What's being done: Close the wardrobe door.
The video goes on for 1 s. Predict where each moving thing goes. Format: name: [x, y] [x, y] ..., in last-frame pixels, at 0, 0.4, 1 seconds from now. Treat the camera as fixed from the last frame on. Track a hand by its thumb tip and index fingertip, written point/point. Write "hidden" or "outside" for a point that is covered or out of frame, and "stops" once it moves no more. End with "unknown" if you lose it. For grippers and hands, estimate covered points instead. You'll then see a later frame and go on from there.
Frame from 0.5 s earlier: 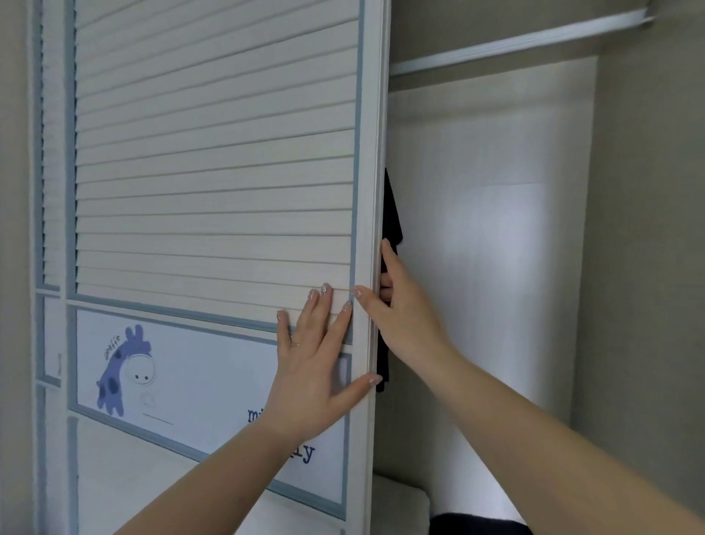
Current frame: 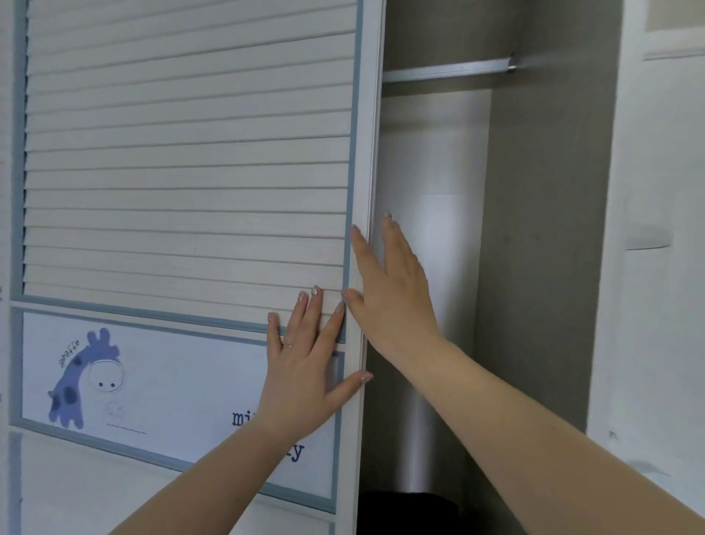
white louvered sliding wardrobe door with giraffe picture: [182, 267] [242, 281] [317, 294]
left hand: [368, 363]/[340, 300] [441, 378]/[410, 313] [526, 403]/[502, 339]
right hand: [345, 282]/[356, 215] [426, 301]/[421, 229] [532, 314]/[524, 235]

